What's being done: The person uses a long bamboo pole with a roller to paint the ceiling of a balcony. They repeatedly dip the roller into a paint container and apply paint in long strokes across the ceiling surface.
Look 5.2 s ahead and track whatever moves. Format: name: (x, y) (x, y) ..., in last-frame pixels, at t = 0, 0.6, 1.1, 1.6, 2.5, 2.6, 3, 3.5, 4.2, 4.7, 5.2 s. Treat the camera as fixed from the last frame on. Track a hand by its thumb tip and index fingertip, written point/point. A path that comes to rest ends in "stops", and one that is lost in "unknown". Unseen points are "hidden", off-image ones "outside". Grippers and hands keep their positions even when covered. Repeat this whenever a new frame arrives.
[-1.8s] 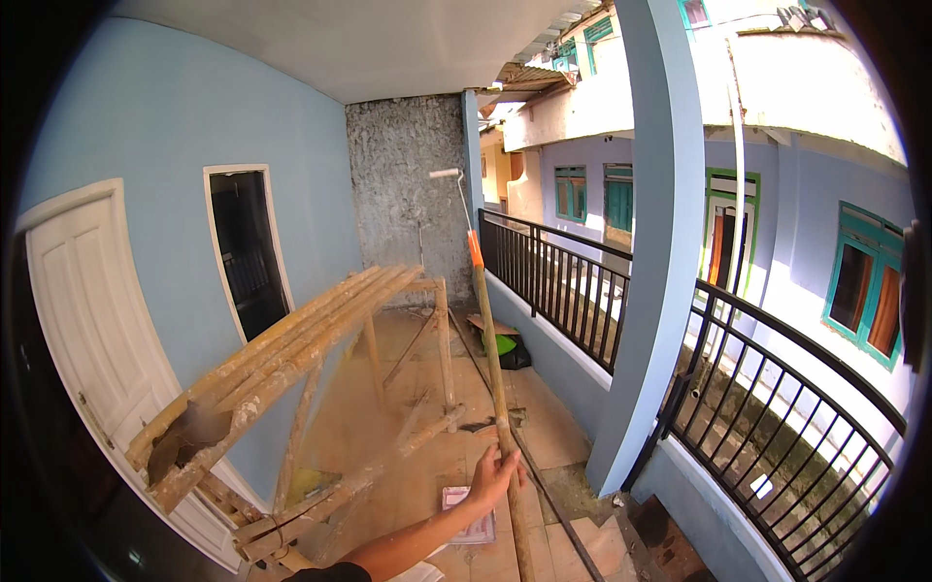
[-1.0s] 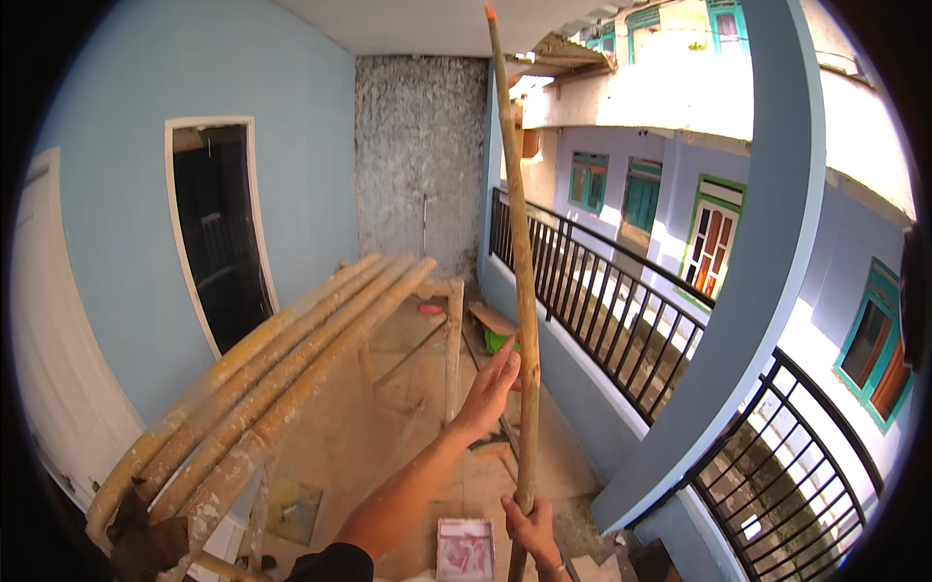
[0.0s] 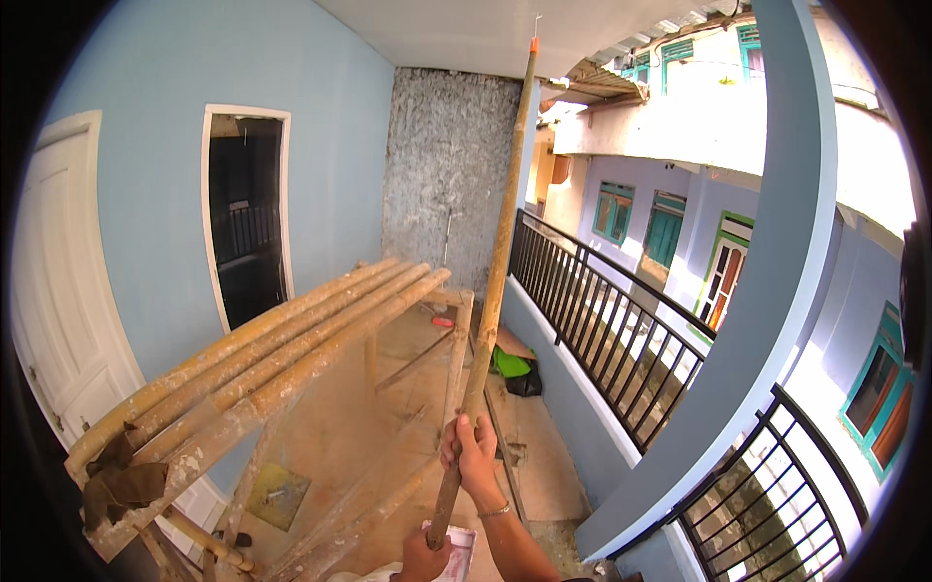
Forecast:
long bamboo pole with paint roller: (492, 306) (458, 237) (452, 205) (438, 203) (445, 175) (448, 172) (433, 181) (444, 178) (450, 170) (437, 183) (440, 184)
left hand: (448, 540)/(437, 536) (408, 508)/(396, 500) (421, 404)/(410, 393) (398, 430)/(390, 420) (405, 356)/(399, 348) (410, 335)/(405, 324) (383, 364)/(369, 343) (395, 367)/(388, 364) (423, 291)/(416, 286) (394, 425)/(385, 421) (393, 445)/(384, 440)
right hand: (462, 414)/(459, 417) (471, 205)/(463, 195) (467, 143)/(460, 141) (437, 165)/(445, 152) (445, 145)/(449, 138) (450, 138)/(453, 137) (437, 152)/(443, 143) (444, 155)/(448, 149) (454, 134)/(458, 131) (429, 178)/(440, 162) (433, 174)/(439, 159)

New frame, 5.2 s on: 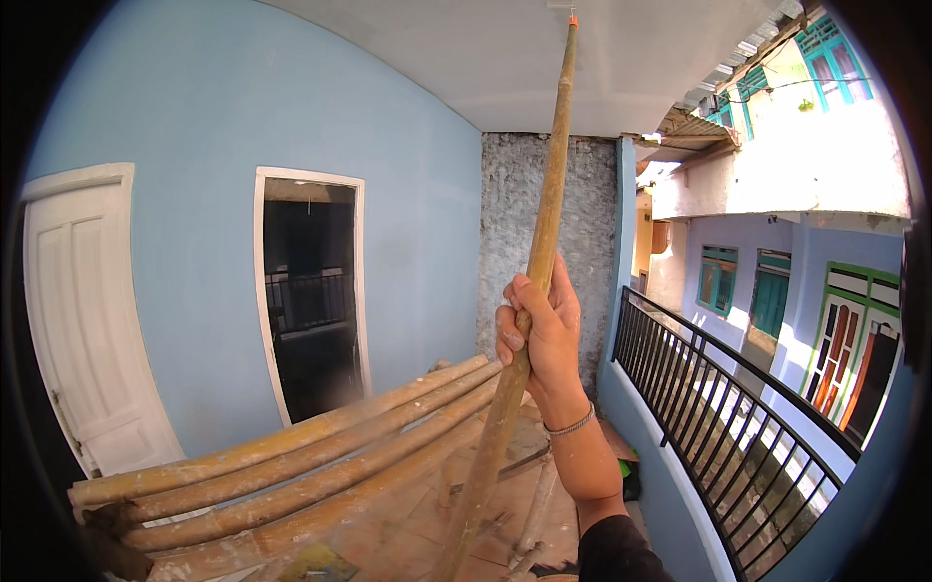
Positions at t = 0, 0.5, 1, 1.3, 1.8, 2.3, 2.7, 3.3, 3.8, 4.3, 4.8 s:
long bamboo pole with paint roller: (534, 291) (555, 265) (549, 279) (598, 385) outside hidden outside outside outside hidden outside
left hand: outside (512, 451)/(502, 444) (494, 487)/(485, 482) outside unknown
right hand: (519, 279)/(530, 249) (558, 201)/(563, 201) (554, 221)/(556, 222) (613, 286)/(612, 294) outside outside outside outside outside outside outside

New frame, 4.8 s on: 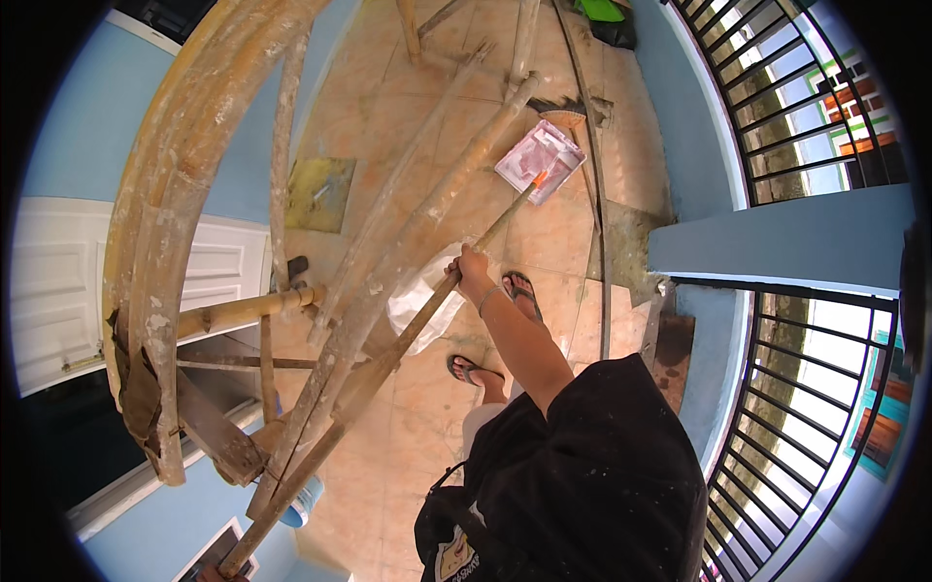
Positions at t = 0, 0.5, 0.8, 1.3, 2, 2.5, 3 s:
long bamboo pole with paint roller: (418, 323) (388, 393) (427, 394) (646, 183) hidden hidden hidden
left hand: (224, 558)/(218, 569) outside (273, 578)/(268, 579) (296, 499)/(291, 497) (411, 297)/(379, 301) (387, 270)/(338, 259) (390, 143)/(355, 142)
right hand: (464, 244)/(459, 254) (420, 318)/(417, 327) (460, 313)/(457, 319) (688, 47)/(677, 48) unknown

